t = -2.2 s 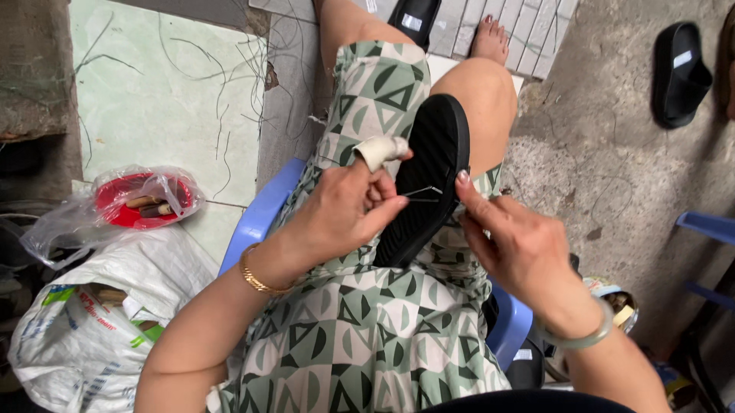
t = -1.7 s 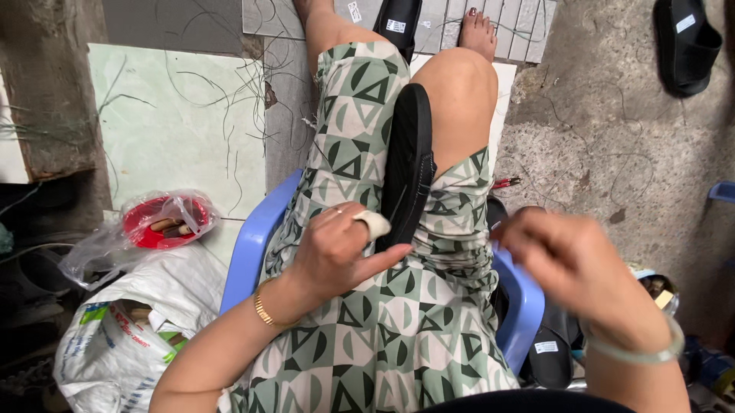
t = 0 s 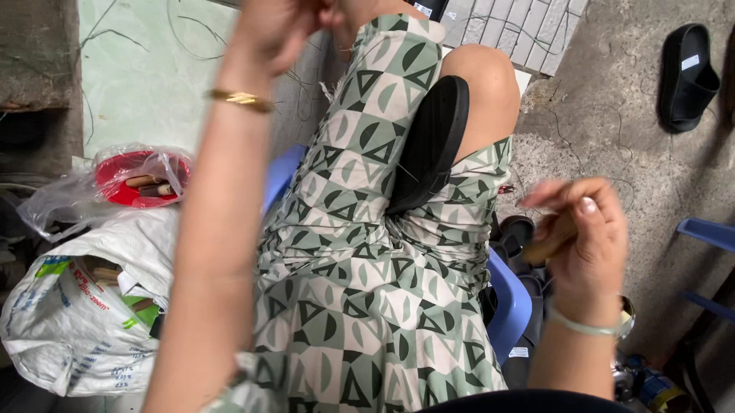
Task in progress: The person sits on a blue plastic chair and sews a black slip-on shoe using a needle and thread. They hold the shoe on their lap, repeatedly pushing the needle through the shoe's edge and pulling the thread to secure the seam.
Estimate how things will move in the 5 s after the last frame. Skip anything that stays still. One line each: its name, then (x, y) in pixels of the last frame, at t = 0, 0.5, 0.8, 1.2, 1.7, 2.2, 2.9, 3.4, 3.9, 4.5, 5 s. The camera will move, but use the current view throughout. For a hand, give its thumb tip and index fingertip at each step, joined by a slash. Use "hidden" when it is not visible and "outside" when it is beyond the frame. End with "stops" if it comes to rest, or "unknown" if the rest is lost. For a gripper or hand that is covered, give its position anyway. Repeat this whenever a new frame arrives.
black slide sandal: (431, 143) (440, 138) (444, 136) (454, 128) (446, 136) (443, 140) (431, 145) (431, 145) (431, 145) (441, 138) (445, 136)
wooden-handled sewing awl: (549, 241) (474, 217) (467, 212) (467, 206) (466, 198) (462, 200) (503, 216) (559, 217) (520, 245) (468, 201) (466, 200)
thin sewing thread: (407, 172) hidden hidden hidden hidden (424, 178) (411, 197) (422, 164) hidden hidden hidden
left hand: outside (446, 216)/(412, 117) (455, 202)/(422, 115) (446, 199)/(427, 111) (435, 212)/(427, 118) (414, 188)/(404, 181) (405, 231)/(360, 226) (417, 178)/(437, 161) unknown
right hand: (581, 196)/(566, 204) (476, 227)/(455, 191) (472, 226)/(454, 191) (473, 212)/(454, 155) (457, 205)/(462, 155) (454, 202)/(457, 160) (478, 208)/(486, 214) (520, 221)/(526, 228) (517, 220)/(521, 221) (483, 220)/(460, 182) (484, 222)/(460, 181)

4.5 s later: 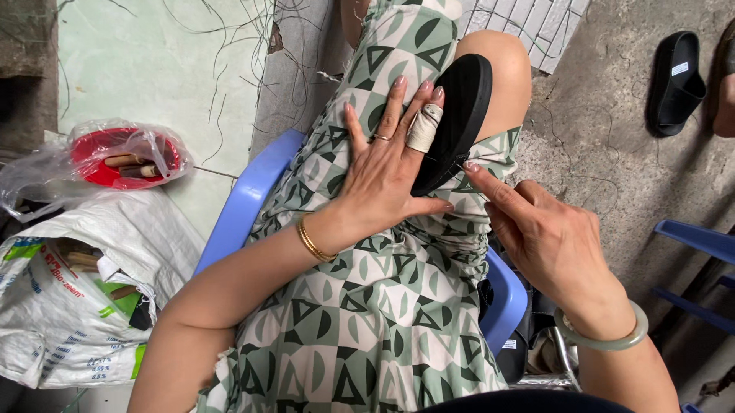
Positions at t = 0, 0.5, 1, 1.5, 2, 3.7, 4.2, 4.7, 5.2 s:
black slide sandal: (457, 124) (460, 122) (466, 110) (450, 137) (454, 126) (447, 132) (453, 128) (459, 127) (453, 130)
wooden-handled sewing awl: (482, 189) (480, 188) (480, 169) (492, 195) (480, 186) (597, 200) (484, 181) (487, 178) (490, 176)
thin sewing thread: hidden hidden hidden (420, 163) (427, 161) (433, 140) hidden hidden hidden
left hand: (452, 213)/(436, 96) (454, 201)/(442, 96) (447, 184)/(443, 98) (414, 175)/(407, 144) (413, 170)/(426, 131) outside (435, 198)/(465, 55) (451, 197)/(478, 60) (449, 190)/(483, 69)
right hand: (496, 209)/(476, 169) (496, 212)/(475, 169) (484, 182)/(469, 129) (476, 196)/(491, 156) (474, 187)/(479, 150) (583, 187)/(605, 171) (498, 211)/(481, 162) (502, 196)/(487, 128) (475, 184)/(488, 138)

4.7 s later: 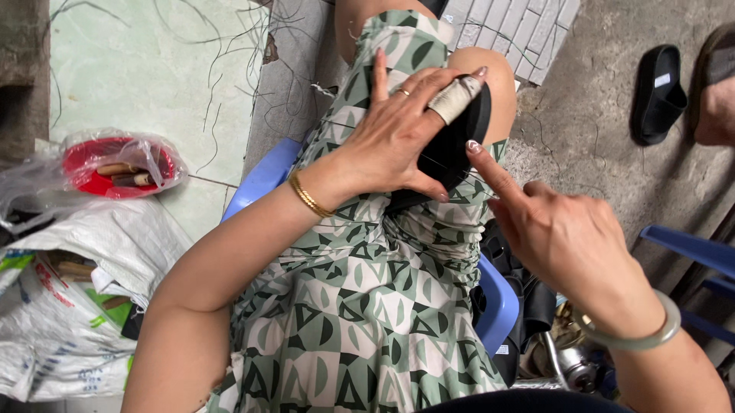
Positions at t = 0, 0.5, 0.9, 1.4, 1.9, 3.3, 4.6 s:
wooden-handled sewing awl: (480, 190) (483, 187) (468, 186) (492, 196) (519, 207) (524, 242) (486, 180)
thin sewing thread: hidden hidden (447, 165) (442, 162) (431, 171) hidden hidden
left hand: (446, 206)/(472, 77) (443, 199)/(476, 86) (421, 171)/(437, 148) (445, 190)/(416, 152) (400, 189)/(357, 197) unknown
right hand: (495, 207)/(480, 142) (469, 195)/(481, 151) (468, 190)/(474, 155) (579, 245)/(577, 175) (480, 204)/(492, 197) (547, 194)/(548, 203) (482, 188)/(483, 146)

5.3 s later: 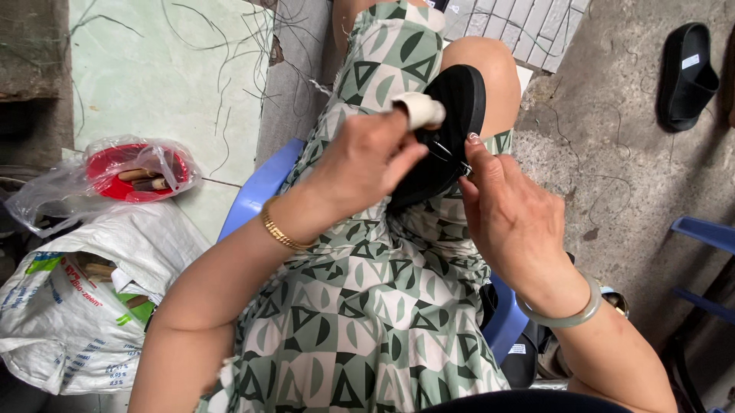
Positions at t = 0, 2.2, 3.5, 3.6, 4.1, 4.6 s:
wooden-handled sewing awl: (469, 172) (566, 176) (478, 173) (478, 173) (478, 185) (478, 185)
thin sewing thread: (439, 149) (421, 135) hidden hidden (429, 152) (426, 161)
left hand: (421, 155)/(423, 123) outside (449, 198)/(463, 89) (447, 198)/(465, 77) (442, 184)/(453, 87) (422, 184)/(420, 165)
right hand: (469, 178)/(474, 145) (553, 162)/(571, 142) (480, 182)/(473, 144) (476, 181)/(474, 144) (470, 192)/(474, 155) (470, 181)/(477, 155)

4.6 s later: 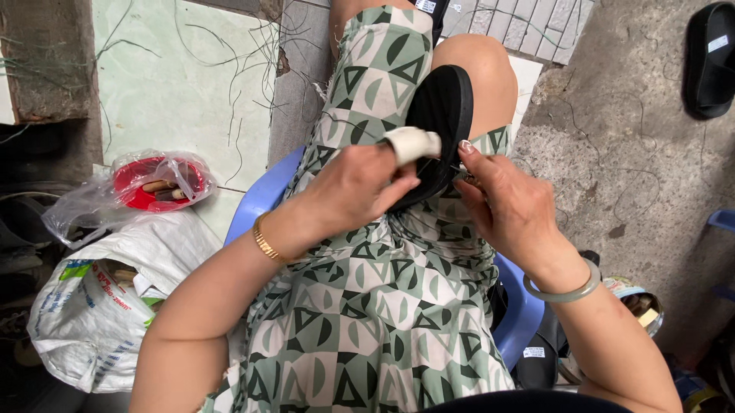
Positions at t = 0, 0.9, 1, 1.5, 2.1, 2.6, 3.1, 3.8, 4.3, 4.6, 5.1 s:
wooden-handled sewing awl: (471, 181) (503, 204) (480, 198) (454, 238) hidden hidden hidden (493, 209) (496, 209) (494, 211) (505, 201)
red thread snips: (520, 188) (520, 188) (520, 188) (520, 188) (520, 188) (511, 187) (560, 176) (474, 176) (477, 180) (479, 184) (470, 174)
thin sewing thread: (415, 159) (412, 173) (410, 170) (421, 196) (389, 166) hidden hidden (461, 191) (463, 185) (468, 186) (410, 176)
left hand: (414, 183)/(410, 163) (382, 190)/(367, 189) (376, 181)/(367, 180) (405, 327)/(397, 319) (229, 204)/(250, 183) (397, 154)/(370, 95) (389, 149)/(335, 94) (463, 189)/(462, 190) (454, 175)/(453, 176) (460, 185)/(458, 185) (405, 132)/(382, 133)
right hand: (464, 178)/(467, 151) (474, 188)/(468, 187) (456, 187)/(458, 175) (431, 236)/(433, 249) (512, 210)/(483, 221) (517, 185)/(510, 191) (551, 174)/(559, 174) (457, 183)/(474, 178) (464, 185)/(479, 178) (463, 179)/(474, 182) (472, 183)/(479, 173)

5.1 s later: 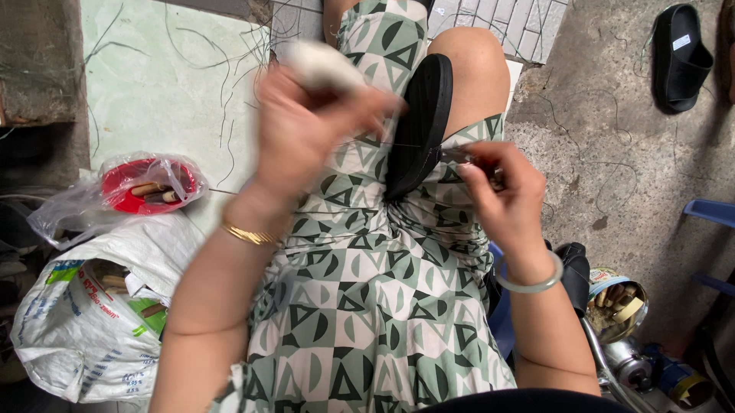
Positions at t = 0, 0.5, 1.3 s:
black slide sandal: (420, 126) (443, 122) (472, 145)
wooden-handled sewing awl: (496, 180) (502, 136) (597, 211)
red thread snips: (462, 155) (488, 116) (560, 178)
thin sewing thread: (408, 146) (479, 155) (563, 166)
left hand: (402, 103)/(381, 104) (437, 179)/(433, 175) (560, 167)/(554, 162)
right hand: (464, 164)/(470, 155) (457, 130)/(484, 74) (558, 185)/(575, 174)

